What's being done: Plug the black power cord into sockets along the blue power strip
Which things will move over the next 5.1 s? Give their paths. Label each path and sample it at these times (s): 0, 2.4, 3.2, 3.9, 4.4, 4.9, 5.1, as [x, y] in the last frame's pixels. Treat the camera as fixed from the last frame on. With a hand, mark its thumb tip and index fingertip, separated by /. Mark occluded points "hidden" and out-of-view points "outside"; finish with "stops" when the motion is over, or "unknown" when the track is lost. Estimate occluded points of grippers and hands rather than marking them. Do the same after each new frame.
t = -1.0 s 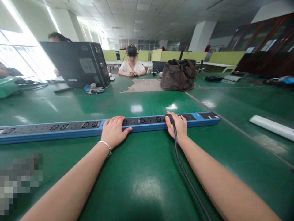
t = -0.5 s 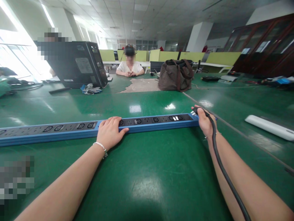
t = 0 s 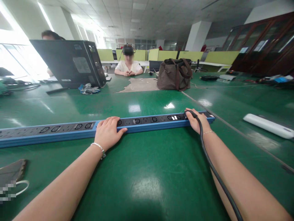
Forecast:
black power cord: hidden hidden [213, 156] [220, 157] [210, 155] [203, 155] [203, 155]

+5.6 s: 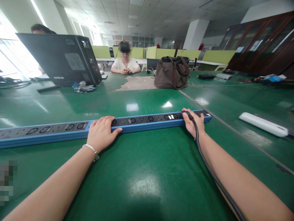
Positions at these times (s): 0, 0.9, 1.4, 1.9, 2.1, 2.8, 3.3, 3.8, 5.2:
black power cord: [201, 153] [199, 153] [181, 152] [173, 152] [174, 153] [175, 156] [173, 153] [187, 152] [134, 157]
right hand: [184, 113]/[182, 110] [176, 108]/[172, 109] [161, 113]/[159, 111] [159, 117]/[160, 112] [159, 116]/[159, 112] [159, 116]/[159, 113] [159, 115]/[159, 113] [170, 109]/[166, 108] [124, 118]/[127, 115]

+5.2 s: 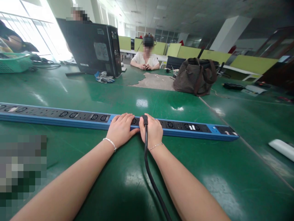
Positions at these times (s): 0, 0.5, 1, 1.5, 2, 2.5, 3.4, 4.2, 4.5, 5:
black power cord: [146, 158] [149, 159] [149, 163] [148, 163] [143, 159] [143, 159] [142, 158] [137, 160] [138, 159] [137, 155]
left hand: [138, 128]/[135, 117] [134, 130]/[133, 118] [136, 135]/[138, 122] [132, 131]/[134, 119] [132, 131]/[134, 119] [132, 131]/[134, 119] [137, 128]/[141, 115] [141, 125]/[146, 120] [143, 124]/[146, 119] [141, 116]/[143, 108]
right hand: [142, 118]/[144, 114] [143, 118]/[145, 115] [145, 118]/[146, 114] [144, 118]/[146, 114] [143, 119]/[147, 115] [141, 120]/[145, 115] [148, 133]/[147, 121] [151, 132]/[148, 122] stops

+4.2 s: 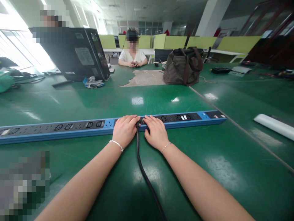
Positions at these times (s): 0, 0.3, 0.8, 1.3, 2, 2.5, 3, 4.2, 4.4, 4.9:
black power cord: [138, 157] [138, 156] [136, 153] [94, 158] [100, 163] [102, 164] [102, 162] [105, 164] stops
left hand: [136, 124]/[140, 118] [138, 123]/[140, 118] [133, 116]/[134, 109] [102, 122]/[100, 116] [108, 126]/[109, 120] [110, 127]/[110, 122] [109, 129]/[110, 123] [107, 133]/[105, 122] stops
right hand: [147, 129]/[143, 120] [147, 129]/[143, 120] [147, 128]/[142, 120] [147, 128]/[143, 120] [147, 128]/[143, 120] [147, 128]/[142, 120] [147, 128]/[142, 120] [108, 130]/[104, 120] [108, 127]/[104, 120] [109, 124]/[105, 120]

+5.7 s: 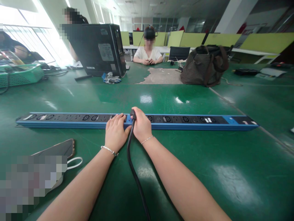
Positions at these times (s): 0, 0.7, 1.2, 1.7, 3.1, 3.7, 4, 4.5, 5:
black power cord: [129, 156] [174, 155] [168, 155] [162, 156] [163, 155] [163, 156] [180, 155] [212, 160] [206, 161]
right hand: [134, 117]/[130, 109] [165, 116]/[163, 109] [160, 118]/[156, 112] [160, 120]/[155, 114] [156, 120]/[159, 114] [156, 118]/[158, 115] [173, 108]/[170, 107] [202, 117]/[197, 114] [195, 118]/[195, 113]

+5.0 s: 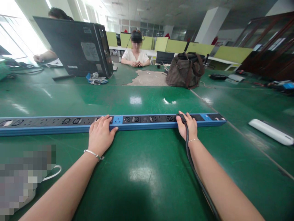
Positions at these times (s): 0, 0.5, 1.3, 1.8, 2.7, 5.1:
black power cord: [188, 155] [186, 156] [186, 156] [187, 155] [215, 155] [222, 156]
right hand: [178, 117]/[178, 112] [177, 117]/[178, 112] [177, 117]/[178, 112] [179, 116]/[178, 113] [202, 114]/[199, 112] [209, 115]/[205, 112]

